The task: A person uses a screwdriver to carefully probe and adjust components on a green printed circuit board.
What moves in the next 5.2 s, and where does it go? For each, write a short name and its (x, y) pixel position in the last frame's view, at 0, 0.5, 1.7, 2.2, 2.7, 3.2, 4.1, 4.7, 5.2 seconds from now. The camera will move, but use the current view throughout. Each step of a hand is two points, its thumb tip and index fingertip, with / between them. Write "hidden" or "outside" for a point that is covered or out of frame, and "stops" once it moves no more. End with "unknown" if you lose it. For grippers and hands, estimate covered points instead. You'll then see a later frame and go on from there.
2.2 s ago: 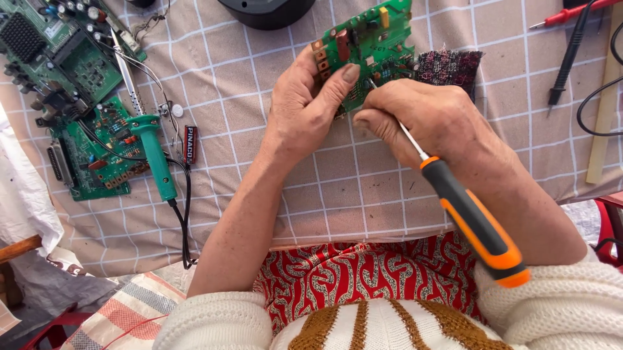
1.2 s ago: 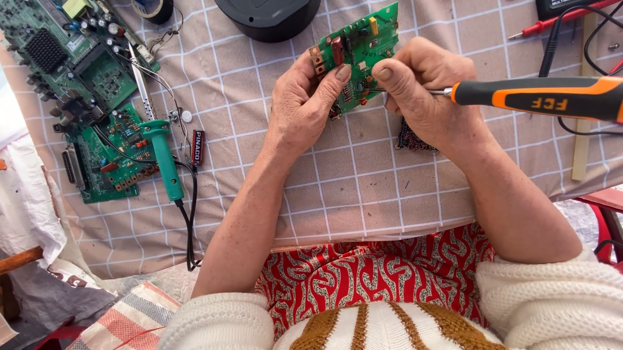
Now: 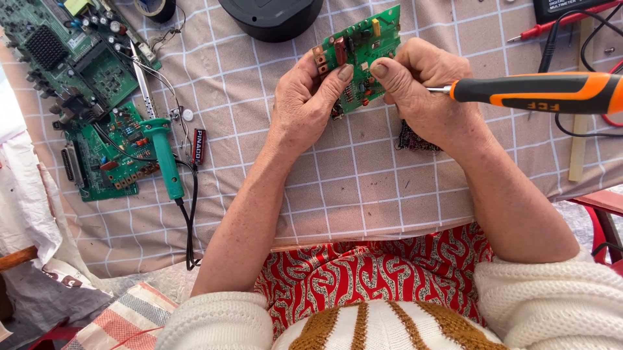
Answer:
orange and black screwdriver: (494, 91) (497, 92) (501, 90) (493, 85) (499, 95) (489, 87) (478, 115) (474, 123) (465, 155)
right hand: (376, 62)/(394, 88) (380, 60)/(396, 87) (389, 50)/(402, 79) (379, 67)/(397, 89) (386, 55)/(404, 84) (373, 70)/(391, 90) (360, 89)/(383, 96) (359, 97)/(381, 101) (366, 109)/(368, 108)

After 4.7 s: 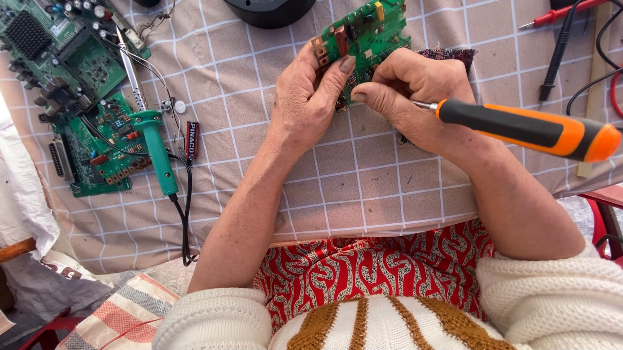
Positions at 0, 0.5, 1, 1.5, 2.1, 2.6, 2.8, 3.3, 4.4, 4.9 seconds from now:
small green circuit board: (363, 47) (365, 46) (368, 46) (370, 49) (383, 51) (381, 48) (370, 46) (378, 43) (357, 38) (359, 41)
orange and black screwdriver: (482, 118) (472, 153) (454, 160) (447, 168) (433, 183) (447, 167) (466, 148) (487, 140) (489, 45) (483, 62)
left hand: (348, 59)/(349, 33) (342, 66)/(354, 45) (342, 58)/(355, 43) (353, 65)/(360, 47) (360, 79)/(361, 49) (359, 78)/(351, 29) (360, 74)/(314, 10) (366, 78)/(374, 73) (345, 58)/(318, 13) (341, 56)/(318, 9)
right hand: (359, 89)/(383, 94) (367, 102)/(369, 101) (360, 107)/(364, 104) (361, 105)/(366, 101) (361, 116)/(369, 112) (354, 113)/(369, 106) (360, 96)/(376, 95) (365, 86)/(385, 91) (471, 24)/(440, 32) (464, 39)/(443, 48)

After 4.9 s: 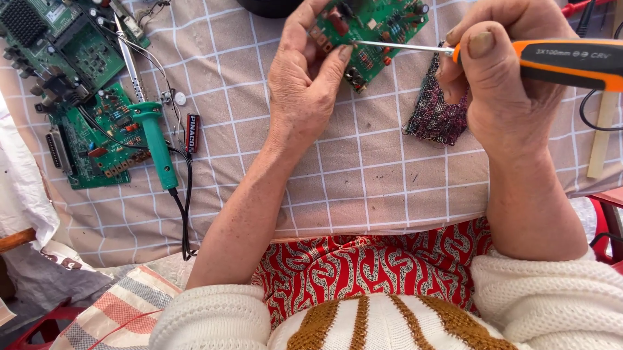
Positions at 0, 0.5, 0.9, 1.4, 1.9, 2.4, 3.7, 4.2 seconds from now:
small green circuit board: (367, 32) (349, 23) (350, 27) (359, 30) (361, 28) (365, 29) (368, 33) (371, 34)
orange and black screwdriver: (501, 56) (461, 87) (452, 98) (436, 120) (433, 119) (441, 119) (471, 88) (454, 110)
left hand: (348, 48)/outside (341, 42)/(309, 0) (344, 43)/(321, 12) (359, 57)/(332, 17) (360, 54)/(330, 9) (348, 40)/(333, 8) (343, 40)/(328, 10) (343, 41)/(330, 12)
right hand: (484, 31)/(458, 41) (405, 69)/(427, 63) (395, 81)/(419, 76) (381, 116)/(405, 86) (377, 116)/(401, 90) (379, 104)/(405, 92) (415, 61)/(432, 71) (394, 88)/(416, 85)

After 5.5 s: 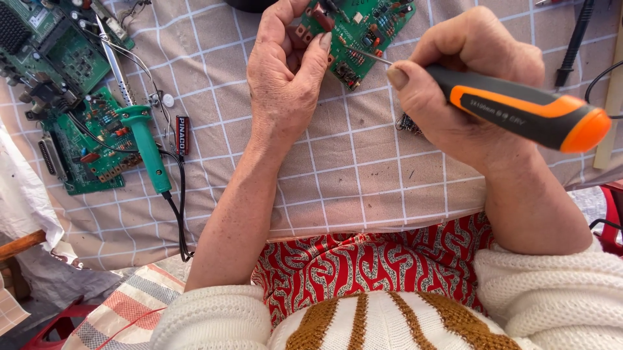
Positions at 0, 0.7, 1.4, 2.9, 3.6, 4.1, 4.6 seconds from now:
orange and black screwdriver: (465, 91) (451, 110) (428, 141) (452, 127) (455, 112) (509, 83) (474, 92)
left hand: (329, 36)/(313, 0) (329, 38)/(319, 13) (334, 40)/(319, 4) (333, 38)/outside (332, 38)/outside (323, 33)/outside (324, 31)/outside
right hand: (398, 62)/(421, 66) (385, 86)/(406, 85) (362, 126)/(387, 103) (383, 130)/(391, 100) (381, 103)/(393, 95) (457, 52)/(430, 66) (393, 66)/(404, 79)

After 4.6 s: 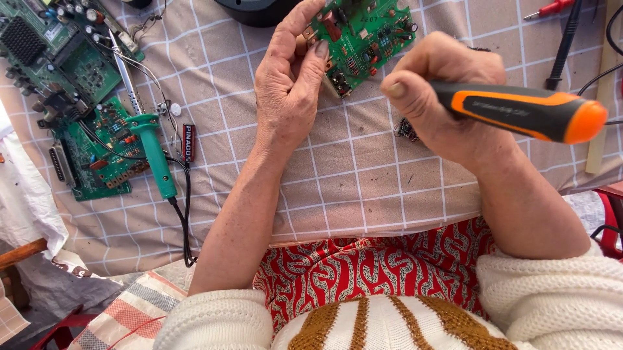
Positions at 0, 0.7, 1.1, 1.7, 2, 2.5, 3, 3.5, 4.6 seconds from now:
orange and black screwdriver: (465, 100) (479, 81) (513, 61) (497, 72) (500, 69) (498, 67) (513, 52) (517, 52) (483, 74)
right hand: (389, 76)/(400, 88) (405, 51)/(422, 80) (471, 13)/(449, 52) (433, 30)/(434, 60) (438, 27)/(437, 58) (434, 24)/(435, 56) (447, 9)/(448, 51) (460, 6)/(454, 40) (413, 37)/(441, 66)

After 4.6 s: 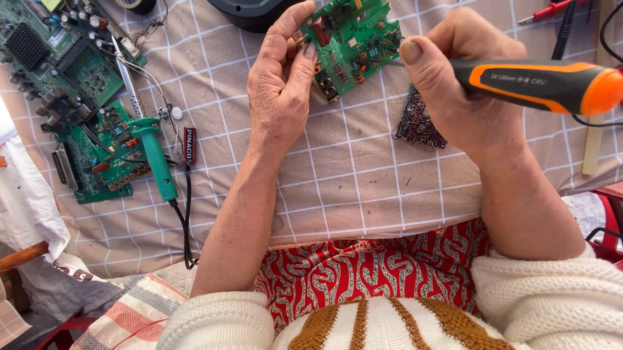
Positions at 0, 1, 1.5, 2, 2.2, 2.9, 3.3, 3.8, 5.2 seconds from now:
small green circuit board: (351, 46) (356, 47) (355, 52) (357, 50) (358, 50) (361, 50) (361, 51) (362, 51) (370, 48)
orange and black screwdriver: (477, 78) (456, 102) (457, 108) (435, 122) (444, 117) (427, 132) (430, 126) (428, 127) (387, 150)
left hand: (313, 47)/(307, 7) (318, 49)/(312, 9) (320, 52)/(313, 14) (326, 56)/(312, 14) (327, 57)/(313, 14) (331, 62)/(316, 15) (332, 61)/(318, 17) (333, 60)/(319, 16) (347, 67)/(333, 29)
right hand: (408, 42)/(436, 70) (390, 68)/(404, 78) (392, 69)/(408, 78) (369, 95)/(388, 93) (378, 86)/(392, 89) (363, 105)/(380, 96) (364, 95)/(382, 97) (363, 98)/(383, 97) (345, 161)/(365, 122)

